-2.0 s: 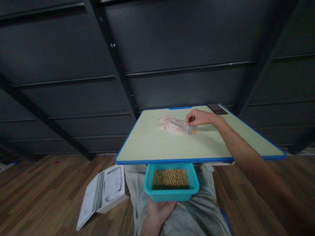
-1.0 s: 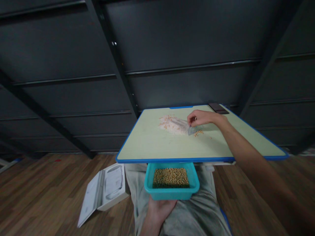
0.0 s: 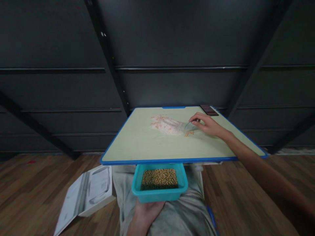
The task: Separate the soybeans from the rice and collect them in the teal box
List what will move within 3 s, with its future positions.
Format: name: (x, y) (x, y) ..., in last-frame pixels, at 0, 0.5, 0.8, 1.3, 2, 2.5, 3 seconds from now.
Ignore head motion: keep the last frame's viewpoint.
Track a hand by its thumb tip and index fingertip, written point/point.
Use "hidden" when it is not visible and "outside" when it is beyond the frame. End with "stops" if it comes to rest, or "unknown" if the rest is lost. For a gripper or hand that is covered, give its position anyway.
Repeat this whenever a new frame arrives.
teal plastic box: (160, 182) (160, 183) (160, 182) (160, 183) (179, 180) stops
clear plastic protractor: (190, 127) (188, 129) (188, 130) (188, 133) (186, 136) (185, 132) (183, 134)
left hand: (152, 180)/(154, 173) (151, 180)/(153, 173) (153, 180)/(154, 171) (152, 180)/(153, 172) (170, 173)/(175, 166) stops
right hand: (193, 123)/(190, 123) (189, 126)/(186, 125) (188, 128)/(186, 127) (188, 131)/(185, 130) (186, 135)/(183, 132) (185, 130)/(184, 128) (183, 133)/(180, 131)

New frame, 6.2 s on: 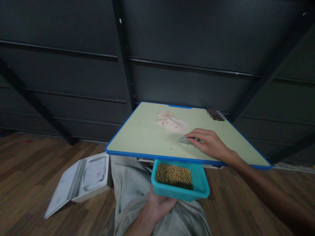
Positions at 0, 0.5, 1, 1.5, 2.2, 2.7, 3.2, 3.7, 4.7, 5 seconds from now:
teal plastic box: (179, 180) (172, 177) (171, 177) (193, 178) (194, 178) (185, 176) (178, 174) (181, 175) (180, 175) (176, 173)
clear plastic protractor: (187, 140) (167, 140) (168, 142) (206, 144) (197, 149) (180, 149) (182, 126) (200, 143) (173, 122) (181, 117)
left hand: (168, 172)/(173, 166) (163, 171)/(165, 159) (162, 172)/(164, 160) (183, 168)/(192, 161) (183, 164)/(191, 157) unknown
right hand: (189, 140)/(184, 139) (169, 141)/(164, 139) (172, 143)/(166, 141) (212, 146)/(207, 144) (203, 151)/(196, 148) (187, 151)/(179, 148) (187, 126)/(183, 126) (210, 149)/(202, 149) (175, 119)/(171, 121) (183, 112)/(179, 113)

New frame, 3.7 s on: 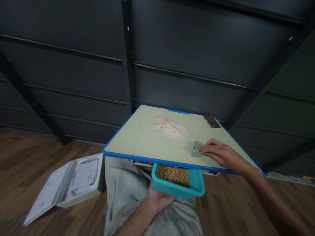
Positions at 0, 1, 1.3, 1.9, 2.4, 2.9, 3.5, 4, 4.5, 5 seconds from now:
teal plastic box: (177, 180) (177, 180) (172, 178) (163, 174) (163, 174) (163, 174) (161, 174) stops
clear plastic protractor: (198, 149) (172, 127) (180, 122) (193, 129) (196, 129) (197, 135) (181, 133) (171, 134) (170, 137) (168, 139)
left hand: (168, 171)/(174, 163) (169, 172)/(175, 162) (164, 169)/(170, 160) (154, 163)/(161, 161) (154, 163)/(162, 161) (155, 163)/(162, 161) (153, 164)/(161, 160) (148, 165)/(155, 160) (148, 163)/(156, 158) (150, 164)/(158, 159)
right hand: (207, 154)/(199, 155) (174, 124)/(170, 125) (182, 117)/(179, 118) (193, 124)/(190, 124) (194, 124)/(193, 125) (195, 132)/(195, 131) (180, 131)/(179, 130) (171, 131)/(169, 131) (170, 134)/(167, 134) (166, 135)/(164, 133)

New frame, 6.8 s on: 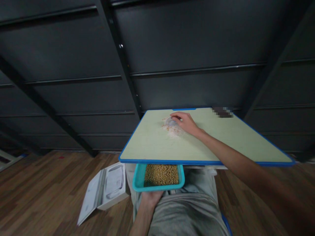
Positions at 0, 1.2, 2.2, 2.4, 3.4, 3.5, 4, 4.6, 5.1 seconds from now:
clear plastic protractor: (172, 123) (170, 127) (168, 131) (168, 131) (165, 133) (165, 133) (164, 135) (164, 145) (163, 154)
left hand: (151, 173)/(153, 165) (154, 176)/(153, 163) (155, 174)/(156, 164) (155, 173)/(157, 164) (155, 172)/(157, 163) (155, 172)/(157, 163) (154, 172)/(156, 163) (151, 168)/(156, 164) (150, 165)/(158, 159)
right hand: (173, 118)/(169, 117) (172, 124)/(167, 124) (170, 127)/(165, 128) (170, 127)/(165, 128) (167, 131)/(163, 130) (167, 131)/(163, 130) (165, 132)/(162, 132) (164, 142)/(158, 138) (163, 151)/(159, 149)

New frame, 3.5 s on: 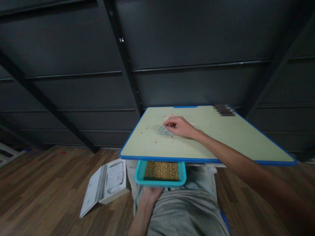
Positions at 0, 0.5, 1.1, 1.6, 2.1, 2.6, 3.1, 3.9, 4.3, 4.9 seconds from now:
teal plastic box: (160, 172) (160, 172) (161, 172) (161, 172) (158, 173) (146, 177) (149, 175) (174, 178) (173, 178) (177, 180)
clear plastic protractor: (165, 130) (165, 132) (164, 142) (163, 151) (161, 139) (142, 123) (136, 153) (179, 126) (182, 130) (176, 147)
left hand: (155, 168)/(157, 159) (154, 168)/(156, 160) (151, 165)/(157, 161) (150, 162)/(158, 156) (151, 170)/(153, 161) (136, 177)/(143, 166) (136, 175)/(145, 167) (167, 176)/(172, 169) (169, 177)/(170, 166) (169, 174)/(172, 165)
right hand: (167, 128)/(163, 127) (166, 129)/(162, 129) (165, 139)/(158, 136) (163, 148)/(159, 146) (160, 137)/(157, 136) (143, 120)/(141, 120) (141, 149)/(140, 148) (184, 123)/(182, 122) (187, 128)/(183, 128) (176, 145)/(172, 142)

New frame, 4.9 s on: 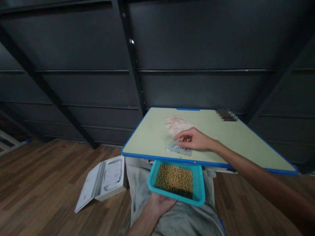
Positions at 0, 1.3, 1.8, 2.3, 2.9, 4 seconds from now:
teal plastic box: (176, 182) (159, 176) (162, 177) stops
clear plastic protractor: (178, 147) (178, 121) (177, 121) (176, 123) (175, 125) (172, 125)
left hand: (169, 175)/(172, 166) (152, 171)/(156, 163) (153, 173)/(157, 163) stops
right hand: (178, 145)/(174, 142) (179, 118)/(176, 117) (179, 119)/(175, 117) (177, 120)/(173, 121) (177, 121)/(173, 121) (172, 122)/(168, 122)

